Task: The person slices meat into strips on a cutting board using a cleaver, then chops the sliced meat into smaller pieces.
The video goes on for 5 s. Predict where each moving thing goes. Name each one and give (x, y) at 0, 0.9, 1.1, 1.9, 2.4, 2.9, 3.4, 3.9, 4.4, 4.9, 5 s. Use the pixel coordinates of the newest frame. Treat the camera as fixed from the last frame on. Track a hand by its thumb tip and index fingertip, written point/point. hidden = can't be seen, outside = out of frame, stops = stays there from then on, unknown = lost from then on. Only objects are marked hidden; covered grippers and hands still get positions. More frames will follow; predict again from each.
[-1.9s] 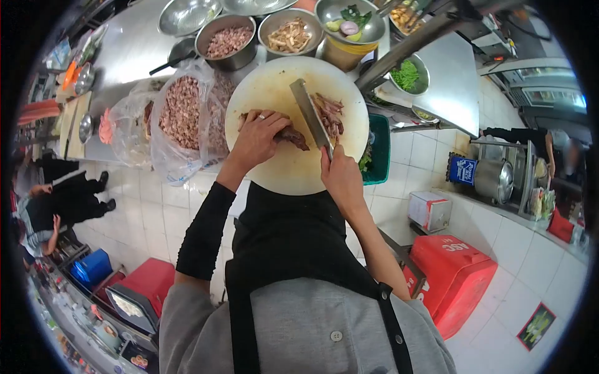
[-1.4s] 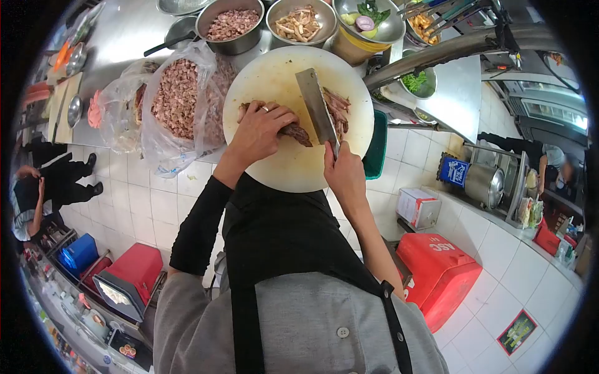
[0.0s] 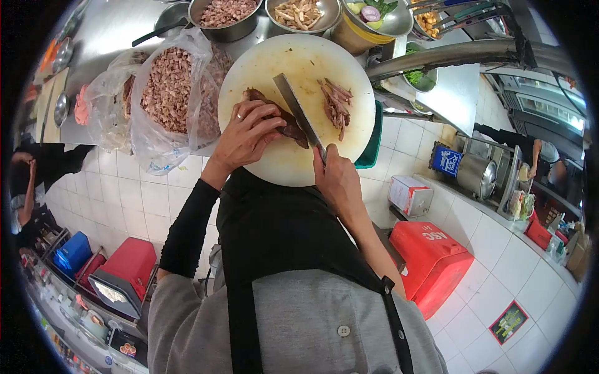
steel cleaver: (299, 112) (314, 112) (312, 112) (313, 112) (314, 112) (312, 112) (312, 113) (311, 113) (315, 112) stops
large dark slab of cooked meat: (276, 118) (280, 117) (280, 116) (280, 116) (277, 121) (281, 117) (279, 120) (274, 131) (279, 115) (267, 83) (266, 84)
left hand: (276, 138)/(282, 122) (281, 136)/(296, 118) (277, 133)/(288, 112) (272, 132)/(286, 111) (284, 144)/(284, 123) (273, 128)/(292, 110) (272, 129)/(291, 112) (270, 153)/(278, 131) (284, 127)/(300, 112) (269, 66)/(269, 54) (267, 69)/(266, 56)
right hand: (315, 152)/(328, 161) (325, 152)/(338, 162) stops

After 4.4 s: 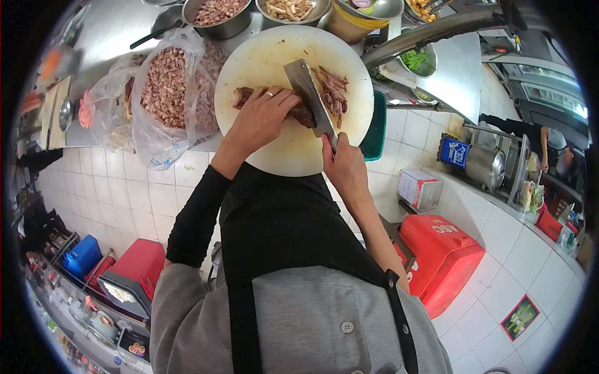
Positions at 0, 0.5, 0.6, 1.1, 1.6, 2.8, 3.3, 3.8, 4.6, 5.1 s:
steel cleaver: (310, 99) (313, 99) (313, 99) (313, 98) (311, 98) (286, 107) (291, 104) (281, 103) (283, 102) (273, 97)
large dark slab of cooked meat: (274, 105) (257, 71) (257, 73) (260, 78) (265, 102) (263, 101) (263, 101) (261, 101) (257, 99) (250, 93)
left hand: (280, 116)/(294, 100) (258, 55)/(258, 44) (256, 58)/(255, 46) (262, 69)/(254, 59) (258, 107)/(255, 82) (265, 121)/(275, 107) (264, 122)/(274, 113) (264, 122)/(273, 111) (265, 119)/(275, 104) (259, 111)/(268, 95)
right hand: (324, 138)/(337, 148) (325, 138)/(338, 149) (325, 139)/(338, 149) (325, 138)/(337, 149) (323, 137)/(336, 148) (308, 147)/(324, 152) (314, 140)/(330, 149) (305, 142)/(323, 149) (303, 145)/(322, 153) (297, 137)/(313, 145)

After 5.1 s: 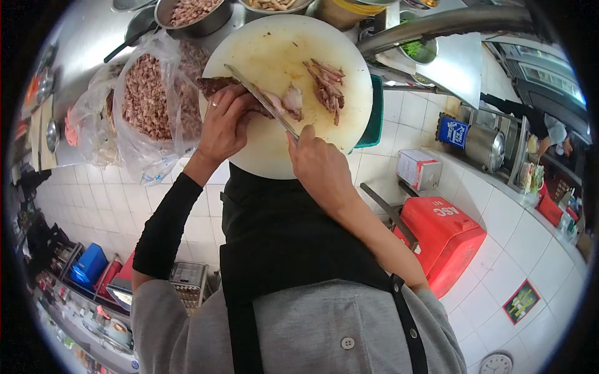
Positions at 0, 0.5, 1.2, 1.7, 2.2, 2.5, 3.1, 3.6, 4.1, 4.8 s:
steel cleaver: (262, 100) (283, 104) (282, 107) (312, 116) (288, 102) (285, 113) (278, 106) (329, 85) (313, 105) (275, 121)
large dark slab of cooked meat: (237, 96) (255, 103) (256, 105) (258, 105) (259, 104) (255, 105) (253, 101) (244, 35) stops
small wedge of cooked meat: hidden hidden hidden hidden hidden hidden hidden (287, 101) (268, 122) (257, 126)
flat pink meat slices: (292, 100) (292, 100) (292, 100) (317, 102) (311, 92) stops
left hand: (248, 115)/(257, 98) (253, 122)/(261, 105) (269, 132)/(274, 116) (265, 130)/(271, 113) (263, 128)/(273, 111) (251, 128)/(256, 114) (244, 127)/(258, 110) (244, 72)/(269, 51) (247, 122)/(263, 110) (250, 130)/(251, 118)
right hand: (292, 142)/(309, 149) (312, 145)/(329, 155) (301, 149)/(319, 159) (332, 166)/(346, 178) (317, 146)/(336, 155) (319, 159)/(339, 165) (301, 143)/(320, 151) (341, 139)/(352, 151) (331, 155)/(343, 165) (302, 162)/(319, 168)

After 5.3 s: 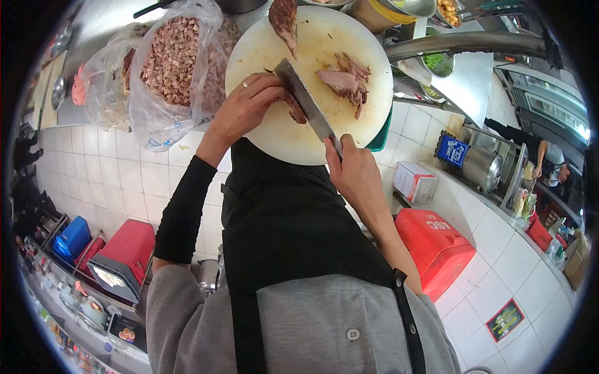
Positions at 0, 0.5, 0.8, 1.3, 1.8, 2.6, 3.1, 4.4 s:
steel cleaver: (306, 101) (314, 101) (310, 96) (292, 74) (305, 94) (309, 103) (300, 87) (299, 94)
left hand: (272, 100)/(281, 90) (276, 98)/(286, 88) (274, 99)/(285, 89) (275, 96)/(285, 88) (272, 97)/(283, 88) (280, 109)/(288, 99) (280, 111)/(293, 101) (280, 122)/(290, 113)
right hand: (327, 144)/(342, 155) (337, 146)/(355, 158) (333, 140)/(352, 152) (309, 111)/(328, 123) (323, 134)/(338, 149) (326, 146)/(340, 161) (313, 128)/(326, 143) (314, 136)/(326, 149)

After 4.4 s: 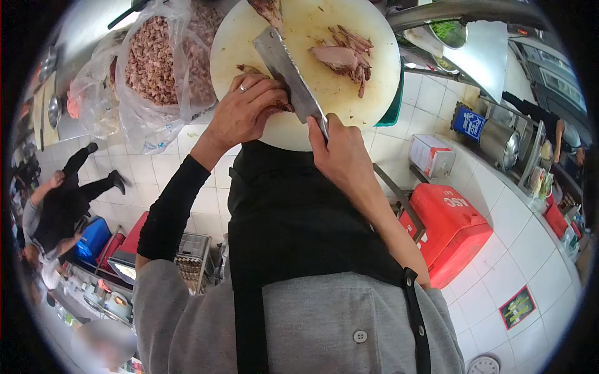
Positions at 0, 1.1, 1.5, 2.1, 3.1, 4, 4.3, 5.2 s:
steel cleaver: (290, 77) (326, 47) (323, 84) (295, 78) (277, 81) (274, 68) (285, 72) (271, 64)
left hand: (274, 108)/(283, 98) (259, 100)/(276, 91) (253, 94)/(260, 80) (271, 102)/(278, 87) (270, 96)/(289, 72) (265, 97)/(270, 66) (264, 103)/(273, 86) (257, 101)/(260, 82)
right hand: (311, 122)/(327, 135) (337, 111)/(353, 128) (341, 134)/(356, 147) (319, 120)/(338, 131) (190, 258)/(188, 252) (300, 113)/(319, 115) (312, 117)/(337, 124) (304, 109)/(330, 117)

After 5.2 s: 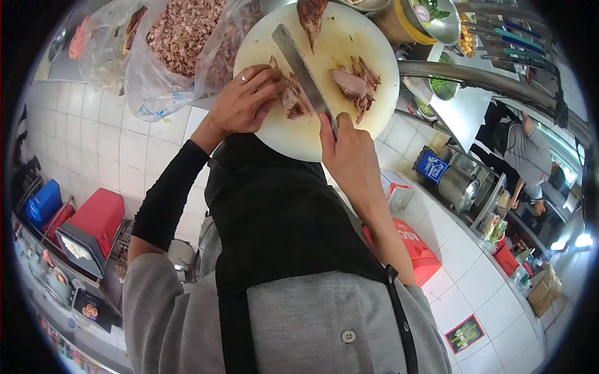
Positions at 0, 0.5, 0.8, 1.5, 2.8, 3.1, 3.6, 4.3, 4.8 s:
steel cleaver: (302, 72) (292, 58) (300, 74) (287, 51) (293, 75) (294, 82) (294, 97) (291, 98) (281, 71)
small wedge of cooked meat: (289, 95) (288, 93) (287, 94) (288, 96) (272, 105) (285, 101) (283, 100) (282, 104) hidden
left hand: (272, 100)/(284, 84) (273, 101)/(281, 86) (271, 96)/(281, 83) (272, 95)/(283, 87) (250, 104)/(267, 96) (260, 98)/(273, 88) (262, 94)/(275, 87) (259, 92)/(272, 85) (256, 91)/(269, 82)
right hand: (320, 120)/(337, 133) (307, 97)/(326, 108) (315, 117)/(331, 129) (300, 91)/(316, 105) (309, 121)/(325, 133) (312, 128)/(327, 141) (314, 140)/(330, 153) (308, 143)/(323, 157) (296, 109)/(311, 119)

